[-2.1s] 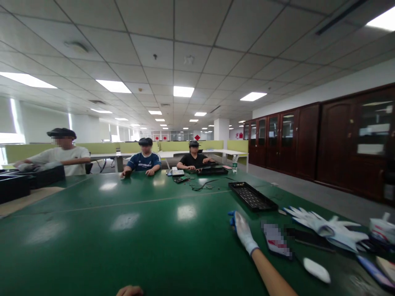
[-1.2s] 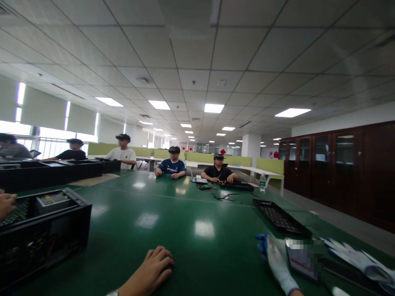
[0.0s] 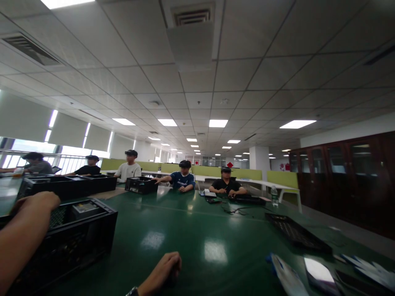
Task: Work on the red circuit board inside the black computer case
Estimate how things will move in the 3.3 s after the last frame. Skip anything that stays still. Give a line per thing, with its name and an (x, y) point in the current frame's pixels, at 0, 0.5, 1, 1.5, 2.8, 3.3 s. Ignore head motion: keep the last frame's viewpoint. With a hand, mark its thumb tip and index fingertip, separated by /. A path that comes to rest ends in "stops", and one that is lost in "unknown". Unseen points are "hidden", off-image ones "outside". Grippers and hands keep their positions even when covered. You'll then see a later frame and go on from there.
right hand: (273, 269)/(268, 262) (271, 276)/(262, 269) outside/(179, 278) outside/(182, 273) outside outside

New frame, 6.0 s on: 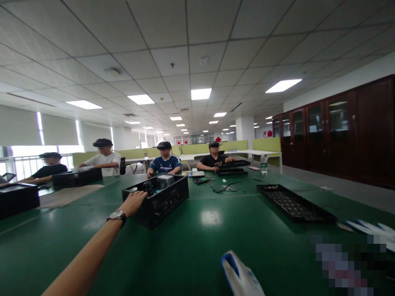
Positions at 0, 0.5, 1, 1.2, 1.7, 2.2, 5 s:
black computer case with blue fan: (157, 200) outside outside outside hidden outside hidden
small wooden-handled brush: hidden hidden (172, 278) outside hidden hidden hidden
left hand: (144, 201)/(149, 196) outside outside outside outside outside unknown

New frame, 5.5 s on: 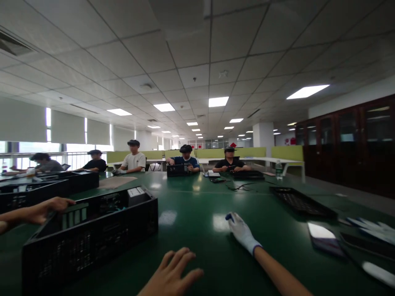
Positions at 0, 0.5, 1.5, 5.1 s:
black computer case with red circuit board: (178, 170) (178, 170) (178, 170) (190, 268)
left hand: outside/(202, 274) (195, 239)/(202, 235) (185, 244)/(195, 227) (137, 283)/(128, 282)
right hand: (231, 224)/(226, 218) (269, 232)/(269, 227) (274, 255)/(262, 241) (269, 252)/(261, 244)

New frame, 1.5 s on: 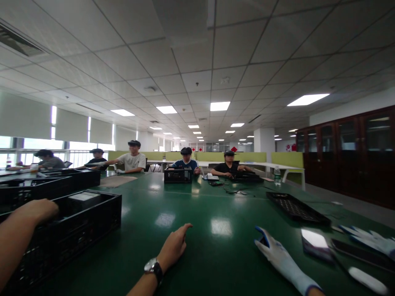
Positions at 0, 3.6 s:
black computer case with red circuit board: (178, 175) (183, 257)
left hand: (181, 242)/(191, 226) (135, 269)/(126, 269)

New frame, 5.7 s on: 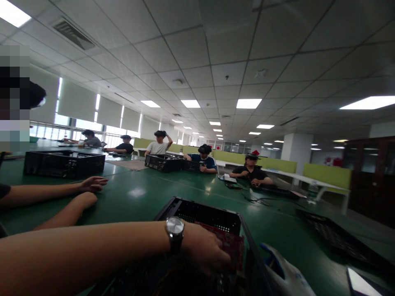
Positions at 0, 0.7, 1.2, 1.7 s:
black computer case with red circuit board: (194, 251) hidden hidden (207, 235)
small wooden-handled brush: hidden (283, 245) (254, 223) (247, 213)
right hand: (266, 263)/(260, 249) (275, 244)/(269, 225) (251, 228)/(241, 204) (243, 218)/(235, 199)

